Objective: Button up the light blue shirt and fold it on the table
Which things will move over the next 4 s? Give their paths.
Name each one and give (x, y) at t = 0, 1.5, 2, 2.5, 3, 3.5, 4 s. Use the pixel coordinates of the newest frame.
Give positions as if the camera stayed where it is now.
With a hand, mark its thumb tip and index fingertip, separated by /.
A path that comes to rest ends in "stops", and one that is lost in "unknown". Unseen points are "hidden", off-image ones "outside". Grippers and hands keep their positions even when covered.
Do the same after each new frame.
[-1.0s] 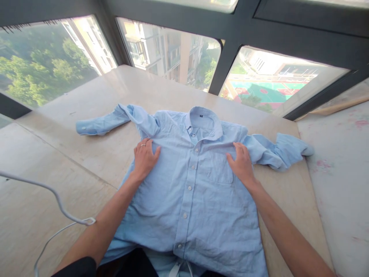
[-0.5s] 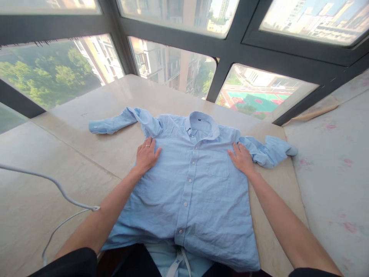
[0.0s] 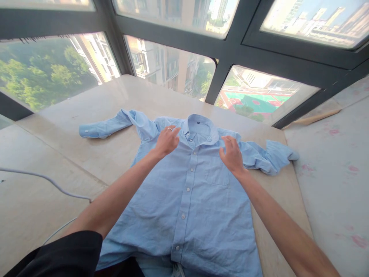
light blue button-up shirt: (189, 189) (192, 172) (191, 174) stops
left hand: (177, 136)/(180, 128) (192, 138)/(193, 139) (193, 137)/(196, 138) (193, 138)/(194, 140) (194, 138)/(196, 139) (194, 138)/(194, 140) (196, 136)/(195, 137)
right hand: (222, 147)/(221, 136) (198, 140)/(194, 140) (199, 139)/(196, 140) (200, 138)/(197, 140) stops

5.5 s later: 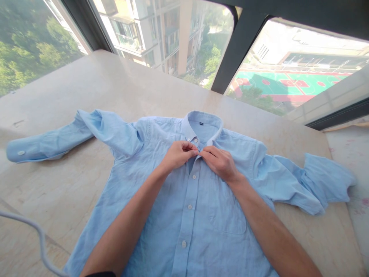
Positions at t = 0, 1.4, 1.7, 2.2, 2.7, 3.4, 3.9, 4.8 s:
left hand: (199, 152)/(198, 154) (203, 160)/(204, 154) (197, 157)/(202, 153) stops
right hand: (204, 154)/(199, 155) (206, 157)/(199, 157) (206, 155)/(200, 155) (205, 153)/(200, 147) (206, 152)/(202, 147) (207, 152)/(201, 146) (207, 153)/(205, 148) (199, 154)/(198, 157)

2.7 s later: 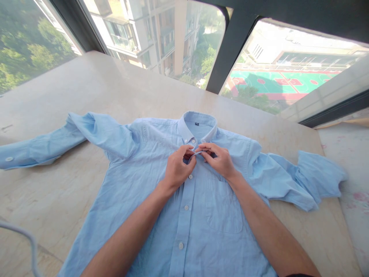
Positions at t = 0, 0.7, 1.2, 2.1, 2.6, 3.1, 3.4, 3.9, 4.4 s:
left hand: (192, 157)/(194, 149) (193, 157)/(196, 152) (192, 156)/(192, 149) (193, 155)/(191, 149) (193, 154)/(192, 149) (191, 154)/(193, 151) (189, 153)/(192, 152) (188, 151)/(190, 148) (186, 144)/(196, 140)
right hand: (202, 152)/(198, 147) (202, 152)/(196, 147) (202, 153)/(201, 149) (194, 155)/(194, 158) (195, 155)/(195, 157) (193, 155)/(194, 159) (194, 153)/(196, 158) (202, 150)/(200, 147) (208, 145)/(197, 141)

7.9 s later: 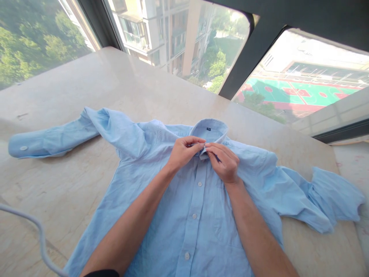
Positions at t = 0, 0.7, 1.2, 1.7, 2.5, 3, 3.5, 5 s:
left hand: (206, 144)/(206, 143) (202, 146)/(200, 144) (203, 154)/(200, 146) (201, 154)/(200, 146) (202, 155)/(203, 146) (201, 154)/(202, 152) (198, 152)/(204, 150) (200, 150)/(203, 151)

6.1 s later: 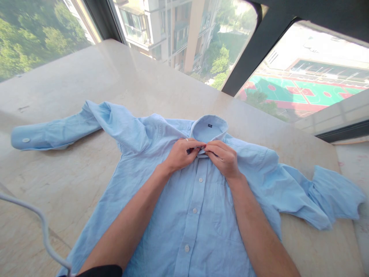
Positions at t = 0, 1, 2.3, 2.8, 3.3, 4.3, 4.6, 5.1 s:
right hand: (207, 150)/(202, 152) (211, 150)/(204, 149) (208, 147)/(204, 145) (210, 148)/(206, 144) (212, 149)/(207, 145) (212, 149)/(206, 141) (218, 145)/(217, 141) (203, 146)/(200, 148)

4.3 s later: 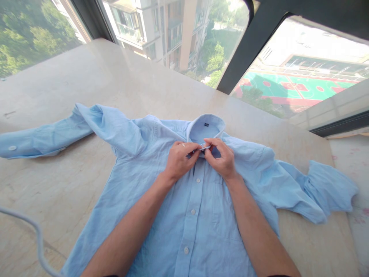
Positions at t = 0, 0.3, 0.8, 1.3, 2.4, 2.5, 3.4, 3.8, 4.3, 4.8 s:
left hand: (198, 150)/(202, 150) (198, 146)/(200, 147) (197, 144)/(200, 145) (197, 145)/(202, 146) (196, 143)/(199, 146) (197, 143)/(199, 146) (198, 141)/(197, 145) (197, 143)/(191, 140) (198, 145)/(197, 139) (198, 148)/(198, 147)
right hand: (208, 149)/(203, 141) (214, 145)/(213, 141) (199, 147)/(197, 148) (201, 146)/(200, 147) (196, 146)/(197, 148) (197, 146)/(197, 148) (199, 146)/(196, 148) (196, 146)/(193, 149) (200, 146)/(198, 140) (201, 150)/(199, 151)

